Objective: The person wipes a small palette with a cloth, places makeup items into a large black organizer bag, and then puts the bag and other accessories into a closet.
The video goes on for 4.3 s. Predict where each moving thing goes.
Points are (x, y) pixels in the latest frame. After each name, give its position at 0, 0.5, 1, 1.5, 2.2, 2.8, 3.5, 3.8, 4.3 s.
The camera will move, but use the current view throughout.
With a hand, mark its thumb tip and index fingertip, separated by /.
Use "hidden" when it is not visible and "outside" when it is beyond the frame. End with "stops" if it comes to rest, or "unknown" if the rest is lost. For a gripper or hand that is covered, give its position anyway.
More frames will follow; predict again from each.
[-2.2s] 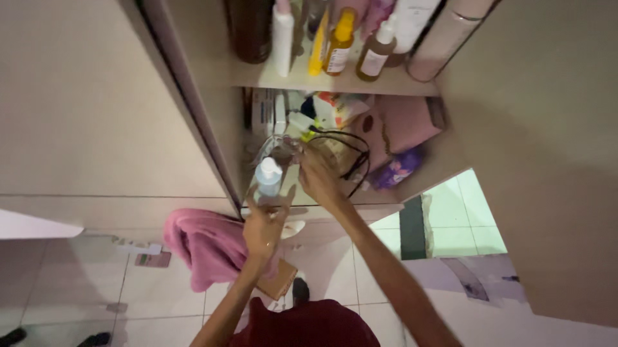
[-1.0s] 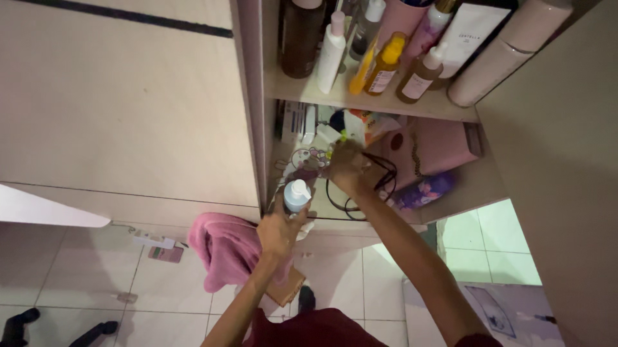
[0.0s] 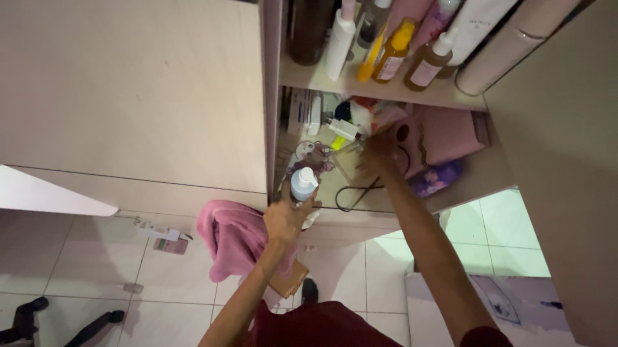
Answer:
light blue pump bottle: (303, 184) (302, 184) (302, 184) (319, 140) (309, 138) hidden hidden hidden hidden
black cord: (377, 178) (350, 167) (336, 158) (372, 212) (365, 267) (158, 331) outside outside outside
white hair clips: hidden hidden hidden (403, 172) (384, 226) (155, 271) (38, 218) (42, 191) (21, 141)
stained white tissue: (311, 219) (311, 219) (312, 218) (329, 172) (332, 260) (178, 338) outside outside outside
left hand: (315, 195)/(290, 180) (311, 197)/(288, 177) (314, 196)/(290, 180) (328, 153)/(305, 127) (340, 239)/(333, 191) (182, 317)/(190, 292) outside outside outside
right hand: (358, 148)/(373, 134) (346, 112)/(349, 114) (336, 99)/(341, 93) (391, 170)/(402, 183) (362, 229)/(365, 213) (132, 288)/(143, 293) (6, 222)/(18, 231) (25, 193)/(31, 206) (4, 132)/(4, 140)

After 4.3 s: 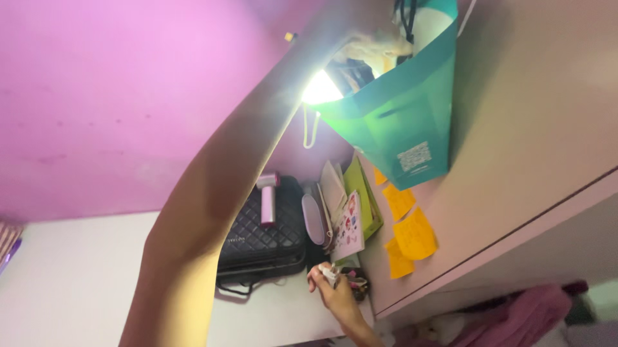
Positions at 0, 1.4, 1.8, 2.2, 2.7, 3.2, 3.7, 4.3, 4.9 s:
white hair clips: (328, 275) (307, 265) (296, 322) (302, 304) (299, 217) (285, 168) (254, 192) (206, 180) (209, 181)
stained white tissue: (377, 50) (196, 289) (192, 241) (191, 196) (167, 199) (140, 201) (163, 194) (172, 187) (172, 187)
pink and silver handheld fan: (267, 198) (261, 228) (245, 304) (247, 297) (228, 287) stops
black quilted makeup bag: (263, 236) (232, 226) (222, 224) (213, 222) (226, 221) (234, 221) (221, 221) (227, 216) (223, 216)
left hand: (320, 40)/(322, 55) (207, 264)/(224, 269) (195, 214)/(212, 217) (195, 173)/(204, 163) (163, 187)/(191, 180) (149, 190)/(142, 172) (184, 179)/(183, 164) (190, 172)/(189, 156) (190, 170)/(185, 159)
right hand: (314, 269)/(309, 277) (286, 268)/(311, 257) (290, 334)/(291, 312) (292, 319)/(298, 290) (283, 219)/(299, 223) (282, 154)/(289, 158) (256, 179)/(249, 190) (199, 182)/(209, 185) (204, 184)/(219, 195)

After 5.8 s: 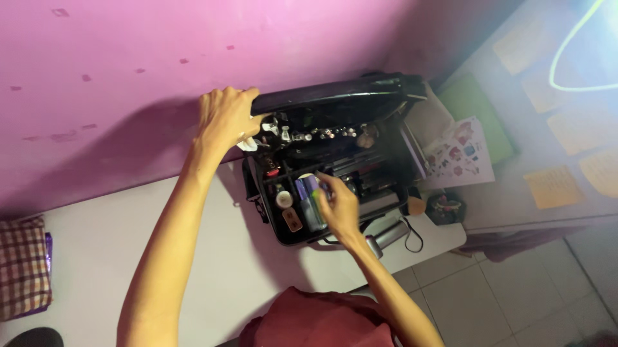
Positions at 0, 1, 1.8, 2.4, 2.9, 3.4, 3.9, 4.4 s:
stained white tissue: (247, 144) hidden hidden (348, 258) (456, 252) outside hidden hidden
pink and silver handheld fan: (386, 237) (380, 252) (360, 135) (367, 143) (367, 143) hidden hidden hidden
black quilted makeup bag: (328, 164) (329, 173) (316, 182) (318, 181) (264, 167) (264, 167) hidden hidden
left hand: (260, 118)/(253, 102) (302, 219)/(286, 185) (313, 252)/(337, 240) (358, 245)/(365, 236) (469, 256)/(469, 237) outside outside outside
right hand: (319, 191)/(321, 175) (384, 249)/(381, 231) (349, 153)/(372, 135) (415, 210)/(432, 204) (466, 259)/(452, 252) outside/(602, 298) outside outside

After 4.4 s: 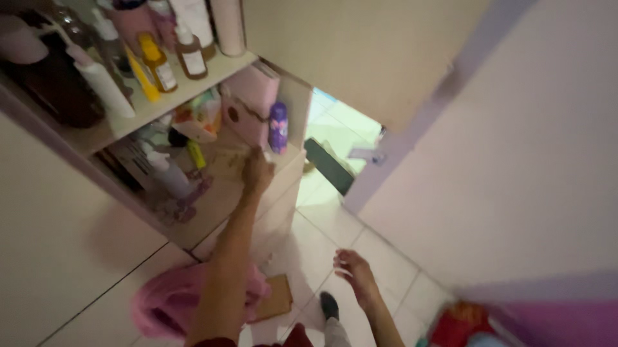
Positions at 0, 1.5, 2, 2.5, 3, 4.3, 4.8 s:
stained white tissue: hidden hidden (209, 149) (220, 153) (276, 260) hidden hidden
colorful tissue pack: (198, 116) (198, 116) (200, 116) (201, 123) (263, 197) (246, 170) (254, 168)
clear pack of cotton pads: hidden hidden hidden hidden (169, 123) (166, 134) (201, 154)
left hand: (276, 162)/(259, 143) (225, 143)/(210, 143) (206, 124)/(195, 131) (207, 128)/(194, 136) (268, 229)/(270, 232) (263, 190)/(237, 171) (268, 184)/(243, 173)
right hand: (346, 255)/(337, 253) (389, 162)/(385, 150) (387, 166)/(385, 154) (349, 186)/(343, 179) (286, 198)/(285, 186) (190, 140)/(171, 122) (212, 147)/(210, 145)

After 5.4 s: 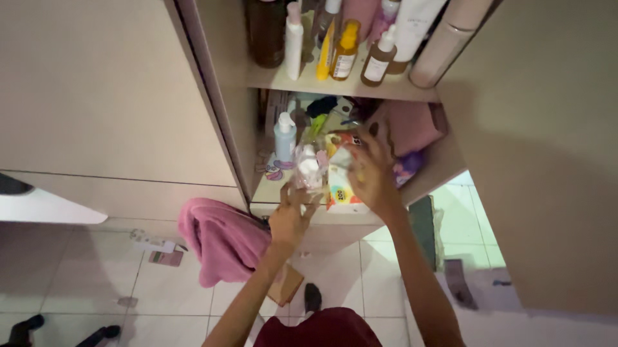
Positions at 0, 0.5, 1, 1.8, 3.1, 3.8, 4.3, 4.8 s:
stained white tissue: hidden (297, 216) (212, 248) outside hidden hidden hidden hidden
wooden closet door: (546, 164) (561, 171) (364, 150) (318, 125) hidden hidden hidden hidden
patterned spiral notebook: (154, 242) (154, 242) (154, 242) (154, 242) (154, 242) (150, 226) (110, 230) (200, 224)
pink calculator: (166, 257) (166, 257) (166, 257) (166, 257) (162, 260) (164, 266) (120, 221) (201, 220)
small clear spray bottle: (127, 302) (127, 302) (127, 302) (127, 302) (127, 302) (127, 302) (127, 302) (76, 292)
dark pens: hidden hidden hidden hidden (228, 236) (228, 236) (228, 236) (158, 262)
left hand: (314, 204)/(302, 192) (303, 218)/(304, 210) (222, 242)/(231, 233) outside (141, 252)/(133, 254) (143, 238)/(136, 240) (107, 255)/(100, 253) (71, 292)/(66, 304)
right hand: (350, 170)/(346, 148) (538, 293)/outside (285, 244)/(277, 212) (221, 310)/(216, 305) (171, 267)/(166, 249) (177, 275)/(169, 257) (118, 236)/(127, 219) (145, 258)/(148, 250)

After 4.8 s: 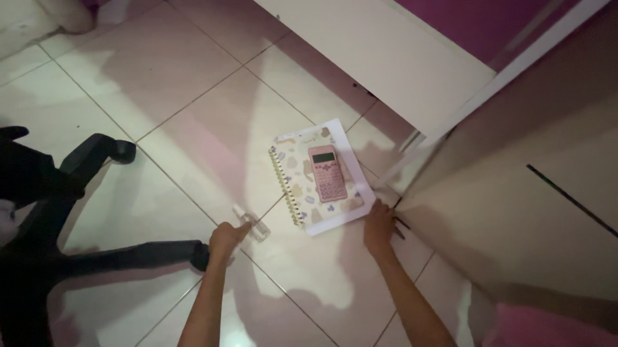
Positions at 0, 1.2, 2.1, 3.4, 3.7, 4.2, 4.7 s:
patterned spiral notebook: (321, 178) (321, 178) (321, 178) (263, 100) (220, 70) outside outside
pink calculator: (327, 173) (327, 173) (327, 173) (253, 88) (201, 62) outside outside
small clear spray bottle: (252, 223) (257, 145) (257, 130) (223, 134) hidden hidden hidden
dark pens: (396, 225) hidden (319, 67) (301, 86) (261, 50) outside hidden
left hand: (254, 223)/(237, 237) (257, 126)/(257, 130) (255, 110)/(252, 114) (229, 100)/(228, 115) (180, 74)/(193, 87) outside/(63, 13) outside/(66, 14)
right hand: (374, 210)/(379, 199) (306, 93)/(315, 91) (316, 70)/(324, 73) (292, 82)/(294, 91) (252, 50)/(246, 66) outside outside

